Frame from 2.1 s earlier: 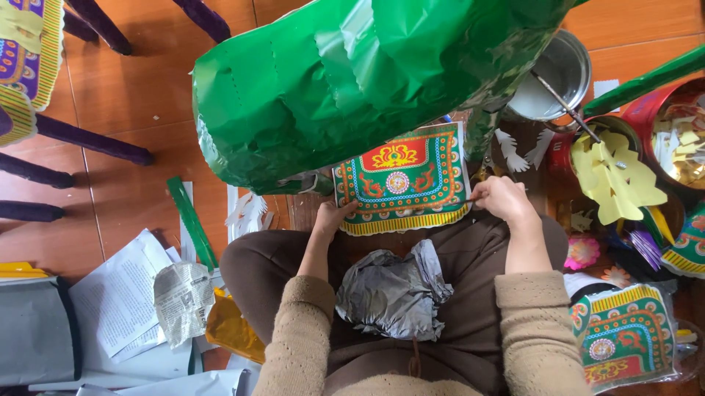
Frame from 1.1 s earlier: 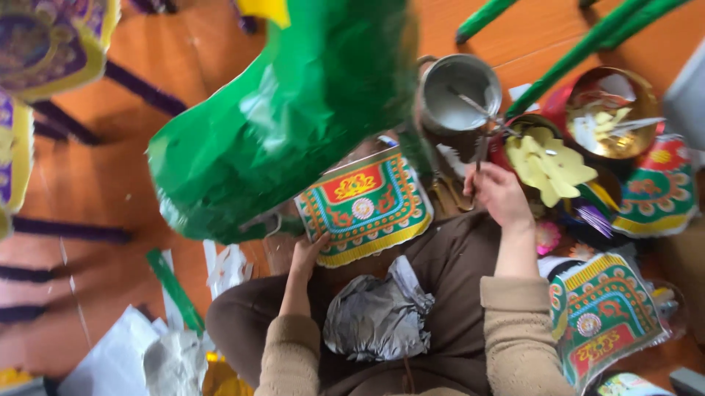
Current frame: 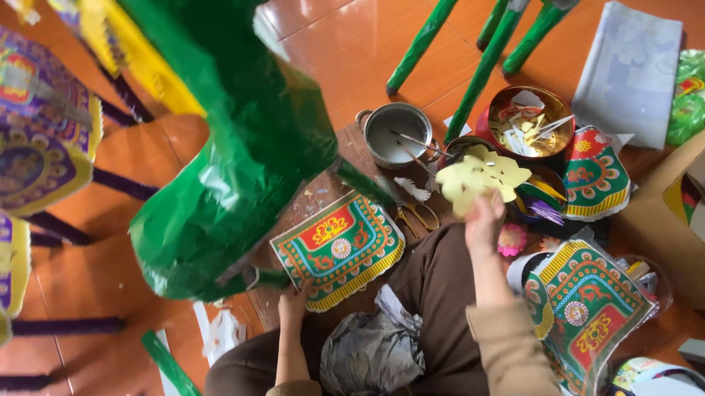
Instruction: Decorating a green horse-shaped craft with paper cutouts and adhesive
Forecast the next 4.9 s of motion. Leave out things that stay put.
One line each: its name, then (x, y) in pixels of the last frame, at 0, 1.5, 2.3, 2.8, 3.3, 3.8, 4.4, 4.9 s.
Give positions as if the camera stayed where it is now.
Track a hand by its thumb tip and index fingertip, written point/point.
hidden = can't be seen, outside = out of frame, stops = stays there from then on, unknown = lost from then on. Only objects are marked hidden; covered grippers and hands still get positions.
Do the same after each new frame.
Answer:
green and red patterned saddle paper: (339, 249) (330, 240) (330, 240) (330, 240) (330, 240) (329, 247) (326, 315) (267, 315)
pale yellow paper cutout: (480, 181) (320, 233) (324, 246) (321, 243) (311, 235) (253, 250) stops
left hand: (308, 279)/(304, 285) (330, 222)/(320, 214) (349, 241)/(335, 221) (342, 238)/(335, 221) (352, 236)/(334, 216) (330, 267)/(317, 252) (287, 289)/(287, 284) (213, 311)/(210, 305)
right hand: (474, 197)/(478, 196) (346, 265)/(342, 263) (350, 294)/(344, 275) (353, 285)/(344, 266) (358, 283)/(344, 268) (331, 299)/(322, 292) (332, 352)/(326, 353) (342, 229)/(329, 220)

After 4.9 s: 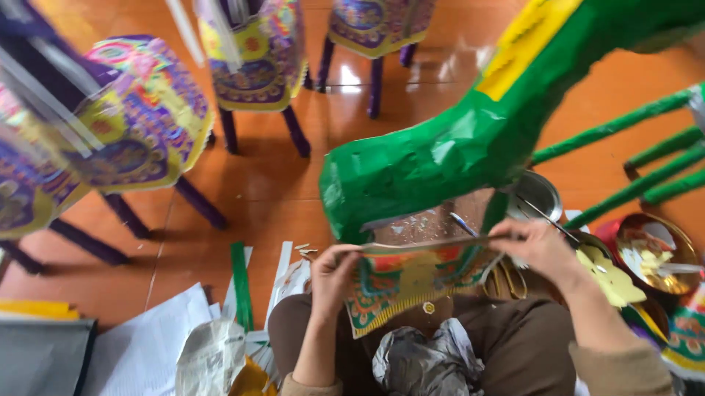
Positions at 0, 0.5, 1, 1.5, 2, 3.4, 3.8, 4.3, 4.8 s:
green and red patterned saddle paper: (419, 280) (437, 236) (429, 214) (430, 219) (434, 218) (432, 218) (426, 219) stops
left hand: (363, 255)/(364, 249) (351, 227)/(344, 232) (349, 216)/(341, 223) (350, 216)/(337, 207) (435, 165)/(412, 141) (435, 202)/(425, 177) (430, 221)/(434, 169) (430, 208)/(420, 159) (434, 195)/(421, 155)
right hand: (491, 251)/(487, 238) (512, 185)/(515, 188) (510, 173)/(523, 179) (504, 171)/(516, 178) (510, 176)/(536, 162) (543, 202)/(545, 195) (438, 234)/(427, 206) (501, 202)/(501, 193) (515, 171)/(521, 170)

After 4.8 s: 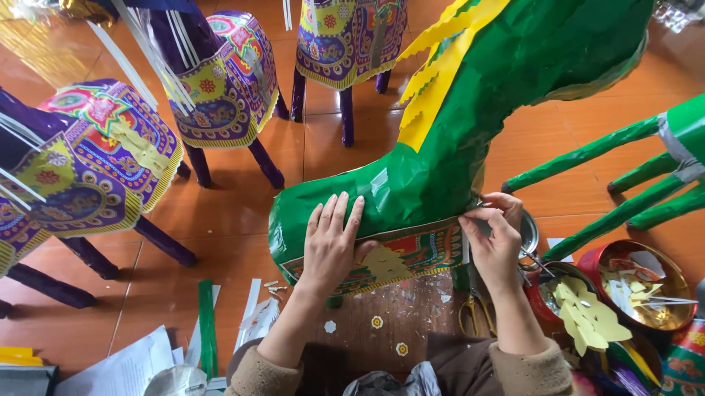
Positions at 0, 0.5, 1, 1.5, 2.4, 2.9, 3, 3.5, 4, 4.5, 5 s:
green fringed paper strip: (207, 328) (207, 328) (207, 328) (207, 328) (204, 304) (203, 291) (197, 347) (179, 327) (348, 384) (378, 395) (371, 351)
left hand: (381, 240)/(364, 199) (377, 232)/(366, 198) (293, 255)/(266, 208) (302, 273)/(269, 214) (202, 253)/(191, 237) (208, 299)/(207, 297) (210, 299)/(208, 297) (165, 308)/(166, 308) (344, 355)/(353, 345) (374, 376)/(380, 352) (357, 338)/(361, 320)
right hand: (461, 215)/(468, 213) (465, 217)/(509, 167) (464, 243)/(463, 228) (321, 259)/(297, 202) (470, 353)/(455, 337) unknown

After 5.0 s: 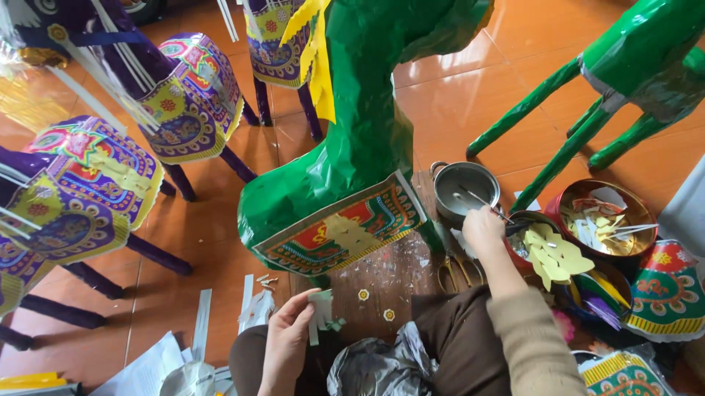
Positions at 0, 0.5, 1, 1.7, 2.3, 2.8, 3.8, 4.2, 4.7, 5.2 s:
green paper horse with yellow mane: (342, 176) (342, 176) (342, 176) (342, 176) (342, 176) (320, 178) (319, 161) (317, 160) (376, 150) (378, 152)
thin glue brush: (480, 215) (448, 226) (415, 314) (379, 312) (462, 206) (487, 218) stops
green fringed paper strip: (322, 311) (330, 310) (331, 321) (334, 321) (235, 320) (209, 314) (301, 228) (294, 228) (312, 212) (320, 212)
left hand: (316, 305)/(320, 290) (322, 301)/(325, 281) (324, 310)/(326, 290) (330, 316)/(329, 295) (213, 314)/(211, 299) (193, 310)/(184, 297) (307, 218)/(298, 204) (302, 226)/(294, 193) (292, 220)/(291, 196) (312, 231)/(313, 196)
right hand: (475, 223)/(472, 221) (451, 238)/(449, 228) (444, 328)/(431, 308) (419, 344)/(405, 326) (461, 236)/(462, 232) (290, 282)/(304, 272) (374, 297)/(382, 295) (381, 295)/(386, 292) (377, 291)/(385, 282) (375, 290)/(381, 282)

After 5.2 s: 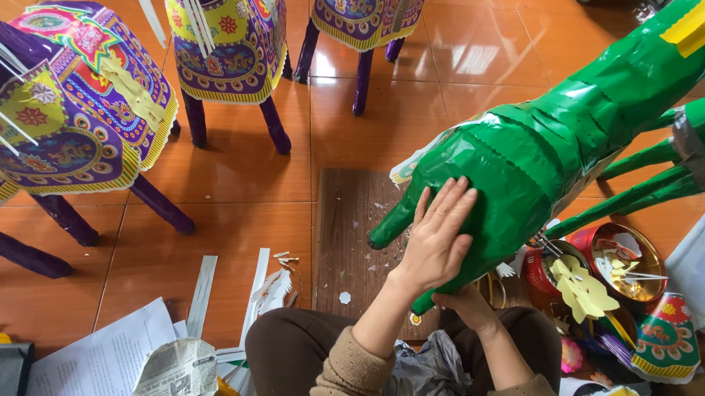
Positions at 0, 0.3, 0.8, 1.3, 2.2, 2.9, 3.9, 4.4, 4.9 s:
green paper horse with yellow mane: (534, 160) (525, 155) (423, 165) (424, 146) (435, 154) stops
green fringed paper strip: (441, 209) (401, 200) hidden hidden hidden hidden hidden hidden hidden
left hand: (466, 237)/(470, 195) (375, 276)/(379, 238) (328, 269)/(326, 273) (343, 261)/(329, 255) (336, 283)/(329, 275) (337, 284)/(335, 278) (341, 291)/(338, 283) (345, 290)/(340, 283) (351, 295)/(348, 289)
right hand: (433, 296)/(437, 289) (382, 277)/(391, 279) (458, 272)/(485, 250) (476, 271)/(486, 252) outside outside outside outside outside

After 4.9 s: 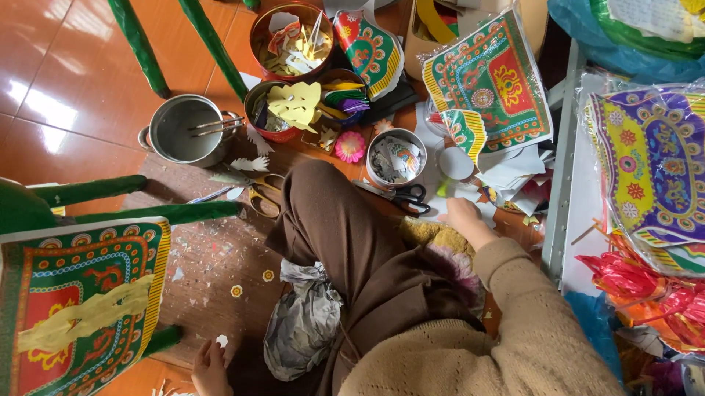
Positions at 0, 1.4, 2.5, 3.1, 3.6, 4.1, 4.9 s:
thin glue brush: (217, 130) (217, 130) (200, 182) (246, 281) (195, 314) (258, 309) (233, 249)
white paper cutout: hidden (277, 242) (214, 291) (217, 296) stops
left hand: (214, 342)/(211, 339) (268, 309)/(268, 284) (222, 318)/(221, 315) (230, 310)/(224, 307) (226, 309)/(234, 304) (217, 313)/(229, 311) (225, 311)/(235, 306)
right hand: (437, 217)/(452, 213) (312, 256)/(310, 248) (227, 194)/(219, 190) (265, 272)/(256, 276) (238, 301)/(217, 301) (279, 307)/(266, 307) (256, 236)/(250, 237)

